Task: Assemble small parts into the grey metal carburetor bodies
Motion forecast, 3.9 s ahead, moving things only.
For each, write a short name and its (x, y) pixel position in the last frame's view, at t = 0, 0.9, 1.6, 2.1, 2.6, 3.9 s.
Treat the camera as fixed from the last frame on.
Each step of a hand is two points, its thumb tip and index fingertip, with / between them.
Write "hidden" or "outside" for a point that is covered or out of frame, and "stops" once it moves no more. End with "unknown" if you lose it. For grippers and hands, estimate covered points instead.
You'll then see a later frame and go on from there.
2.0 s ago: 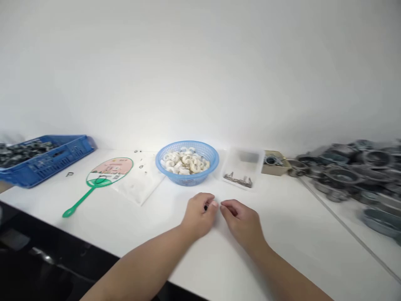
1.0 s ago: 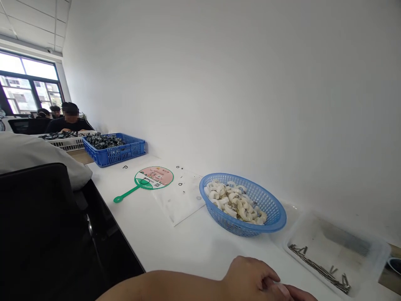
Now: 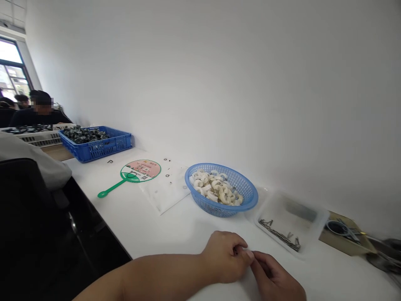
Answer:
small black ring-shaped plastic part: (236, 250) (234, 256) (232, 257) (229, 258) (227, 253) (223, 244)
left hand: (249, 254)/(251, 250) (248, 261)/(250, 261) (231, 262)/(236, 249) (234, 264)/(236, 251) (232, 258)/(234, 245) (225, 249)/(228, 233)
right hand: (251, 254)/(250, 256) (253, 262)/(248, 264) (269, 268)/(265, 262) (266, 270)/(261, 265) stops

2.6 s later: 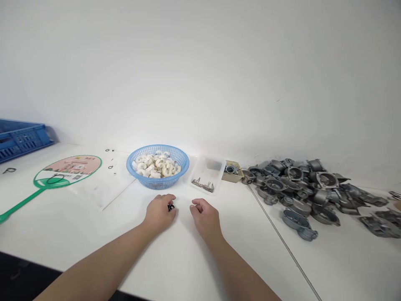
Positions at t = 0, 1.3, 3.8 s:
left hand: (173, 209)/(175, 199) (169, 205)/(171, 192) unknown

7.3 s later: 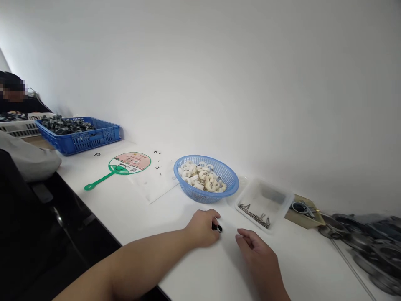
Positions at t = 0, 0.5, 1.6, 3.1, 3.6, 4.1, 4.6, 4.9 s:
small black ring-shaped plastic part: (217, 227) (218, 230) (225, 239) (223, 234) (222, 234) (224, 233) stops
left hand: (215, 233)/(220, 219) (215, 232)/(219, 223) (220, 242)/(224, 231) (220, 236)/(221, 225) (219, 236)/(221, 225) (220, 236)/(223, 226) (222, 235)/(223, 231) (222, 234)/(222, 233)
right hand: (237, 235)/(236, 233) (238, 236)/(236, 235) (224, 242)/(223, 236) (236, 241)/(229, 236) (235, 245)/(225, 236) (234, 247)/(226, 240) (233, 247)/(226, 236) (235, 245)/(230, 224)

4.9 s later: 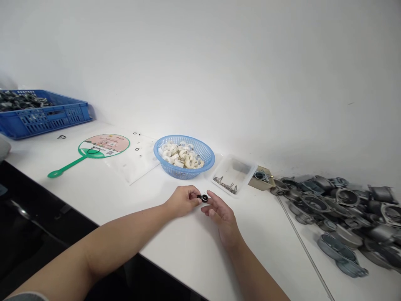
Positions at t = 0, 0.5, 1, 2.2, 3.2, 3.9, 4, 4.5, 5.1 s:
right hand: (210, 207)/(208, 191) (208, 206)/(207, 191) (206, 208)/(205, 193) (201, 208)/(197, 202) (202, 206)/(201, 195) (205, 211)/(202, 197) (204, 212)/(201, 206) (204, 220)/(216, 224) (204, 220)/(214, 223)

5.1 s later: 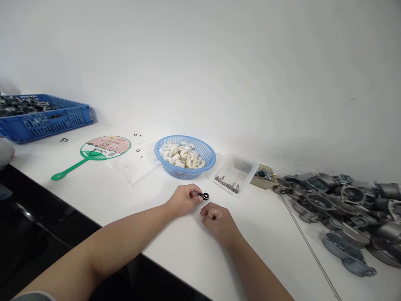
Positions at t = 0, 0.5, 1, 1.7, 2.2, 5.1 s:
small black ring-shaped plastic part: (205, 196) (204, 196) (205, 197) (205, 198) (206, 201) (194, 195)
left hand: (202, 199)/(201, 197) (202, 198)/(202, 196) (201, 199)/(202, 196) (201, 200)/(204, 197) (202, 203)/(205, 202) (145, 144)/(127, 126)
right hand: (207, 220)/(216, 223) (202, 213)/(205, 218) (203, 211)/(205, 216) (207, 204)/(208, 202) (207, 203)/(205, 205) unknown

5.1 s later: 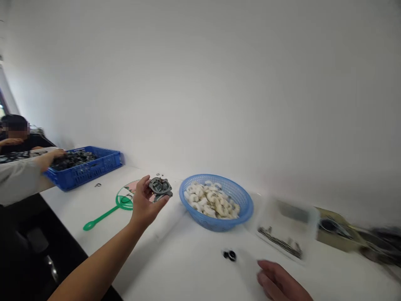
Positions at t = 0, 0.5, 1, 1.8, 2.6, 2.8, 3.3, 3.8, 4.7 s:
grey metal carburetor body: (160, 188) (272, 300) outside outside outside outside outside outside outside
left hand: (166, 195)/(150, 177) outside/(249, 263) outside/(259, 269) (215, 191)/(211, 188) (212, 205)/(208, 200) unknown

